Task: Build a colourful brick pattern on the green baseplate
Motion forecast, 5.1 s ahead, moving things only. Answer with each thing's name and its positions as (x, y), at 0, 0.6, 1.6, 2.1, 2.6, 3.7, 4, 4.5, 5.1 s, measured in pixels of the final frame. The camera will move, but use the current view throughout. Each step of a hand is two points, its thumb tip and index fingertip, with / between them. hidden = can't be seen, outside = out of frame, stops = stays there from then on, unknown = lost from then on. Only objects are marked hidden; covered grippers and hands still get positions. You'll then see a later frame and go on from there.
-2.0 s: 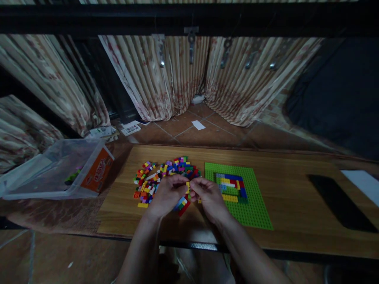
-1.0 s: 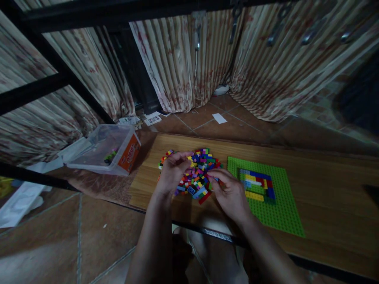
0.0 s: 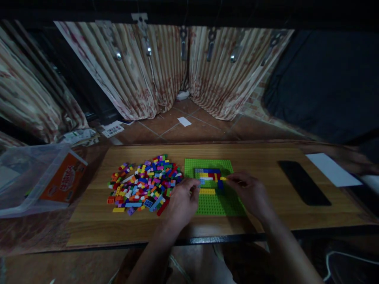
small yellow brick: (223, 178) (209, 179) stops
small pink brick: hidden hidden hidden hidden hidden hidden (188, 183) (215, 177) (214, 180)
left hand: (197, 189)/(202, 186) (198, 188)/(203, 183) (201, 194)/(207, 180) (200, 195)/(207, 180) (200, 193)/(207, 181) (149, 171)/(153, 166) (160, 173)/(164, 169) (190, 185)/(197, 182) (197, 191)/(204, 190)
right hand: (228, 179)/(227, 180) (213, 181)/(210, 181) (218, 175)/(217, 175) (214, 177)/(216, 176) (214, 177)/(215, 176) (174, 193)/(172, 191) (189, 182)/(188, 180) (218, 180)/(215, 180) (218, 181)/(213, 183)

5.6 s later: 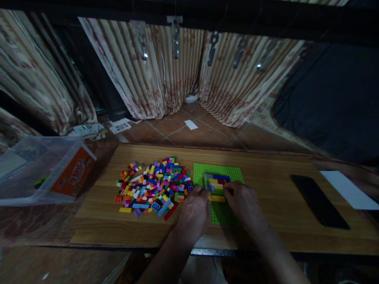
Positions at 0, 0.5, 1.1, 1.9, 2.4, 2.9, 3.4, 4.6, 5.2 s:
small lime green brick: hidden hidden hidden hidden hidden (179, 199) (182, 188) (190, 189) (184, 186)
small green and white brick piece: hidden hidden hidden hidden hidden hidden (184, 193) (188, 189) (182, 184)
left hand: (207, 199)/(213, 199) (206, 199)/(213, 200) (208, 201)/(214, 199) (207, 200)/(213, 199) (175, 176)/(179, 170) (146, 170)/(150, 164) (175, 191)/(184, 179) (192, 185)/(190, 186) (186, 184)/(184, 185)
right hand: (228, 188)/(223, 189) (228, 188)/(222, 189) (226, 187)/(224, 184) (225, 184)/(225, 185) (224, 179)/(223, 181) (181, 202)/(178, 194) (184, 196)/(184, 191) (193, 183)/(190, 181) (188, 187)/(188, 186)

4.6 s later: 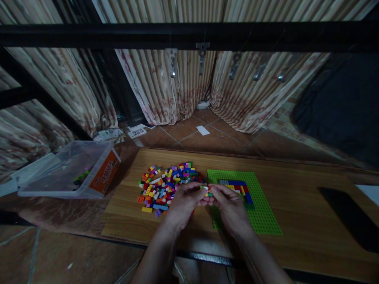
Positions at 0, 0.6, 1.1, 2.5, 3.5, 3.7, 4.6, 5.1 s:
small lime green brick: (210, 193) (203, 190) (193, 185) (206, 189) (208, 188) (209, 189) (211, 189) (189, 184)
small green and white brick piece: (207, 193) (202, 188) (192, 184) hidden hidden hidden hidden hidden
tiny yellow brick: (207, 196) (202, 195) (194, 193) hidden hidden hidden hidden (202, 206)
left hand: (213, 190)/(210, 190) (206, 188)/(204, 189) (195, 186)/(195, 181) (210, 193)/(211, 189) (209, 192)/(210, 183) (209, 193)/(215, 186) (210, 195)/(215, 186) (190, 186)/(192, 179)
right hand: (213, 188)/(209, 186) (208, 191)/(206, 190) (196, 203)/(187, 197) (210, 188)/(206, 187) (212, 185)/(207, 187) (213, 186)/(210, 188) (213, 190)/(215, 190) (208, 186)/(208, 183)

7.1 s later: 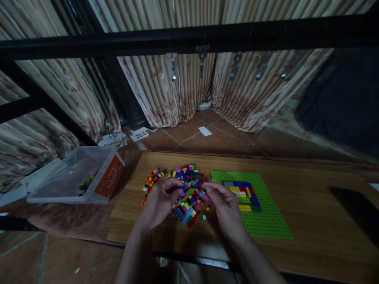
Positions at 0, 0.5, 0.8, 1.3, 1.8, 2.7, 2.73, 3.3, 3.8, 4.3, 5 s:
small blue brick: (181, 190) (213, 196) (257, 191) (255, 196) (247, 196) hidden hidden hidden hidden hidden hidden
left hand: (181, 190)/(184, 189) (212, 200)/(214, 195) (231, 206)/(235, 204) (240, 209)/(246, 200) (235, 207)/(240, 199) (233, 208)/(239, 196) (233, 208)/(239, 196) (233, 209)/(236, 195) (234, 209)/(237, 196) stops
right hand: (207, 187)/(204, 185) (218, 199)/(211, 196) (259, 192)/(256, 191) (261, 198)/(257, 197) (253, 197)/(248, 199) (243, 196)/(237, 199) (244, 195)/(238, 199) (250, 193)/(253, 183) (246, 195)/(251, 183) (246, 195)/(253, 182) (263, 185)/(262, 182)

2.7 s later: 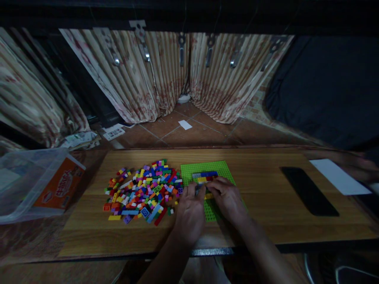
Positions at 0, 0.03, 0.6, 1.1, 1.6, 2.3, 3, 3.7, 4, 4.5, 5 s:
small lime green brick: (158, 189) (158, 189) (158, 189) (158, 189) (158, 189) (158, 189) (158, 189) (158, 189) (158, 189) (160, 189) (166, 188)
left hand: (199, 199)/(205, 187) (199, 200)/(205, 187) (199, 200)/(203, 186) (200, 201)/(204, 187) (202, 200)/(205, 188) (202, 202)/(204, 187) (203, 204)/(207, 188) (155, 188)/(157, 178) (154, 192)/(158, 186) (156, 193)/(161, 185) (164, 190)/(168, 188)
right hand: (209, 186)/(204, 190) (209, 186)/(204, 190) (215, 183)/(220, 173) (213, 185)/(218, 173) (213, 185)/(219, 172) (225, 174)/(226, 171) (214, 183)/(216, 181) (227, 174)/(228, 174) (227, 173)/(229, 173) (225, 174)/(226, 174) (219, 174)/(219, 175)

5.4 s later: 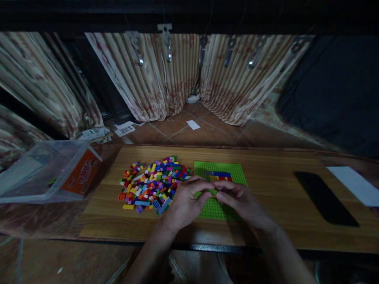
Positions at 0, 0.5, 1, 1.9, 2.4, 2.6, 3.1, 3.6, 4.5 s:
small lime green brick: (214, 192) (241, 181) (228, 187) stops
left hand: (212, 192)/(219, 190) (207, 190)/(212, 185) (231, 210)/(226, 188) (234, 211)/(226, 189) (238, 213)/(235, 193) (237, 212)/(233, 193) (235, 209)/(226, 189) (236, 211)/(229, 191) (236, 210)/(230, 191)
right hand: (215, 196)/(210, 187) (239, 186)/(240, 178) (227, 192)/(227, 184) (230, 186)/(228, 186) (230, 185)/(227, 186) (229, 185)/(228, 186) (232, 187)/(230, 186) stops

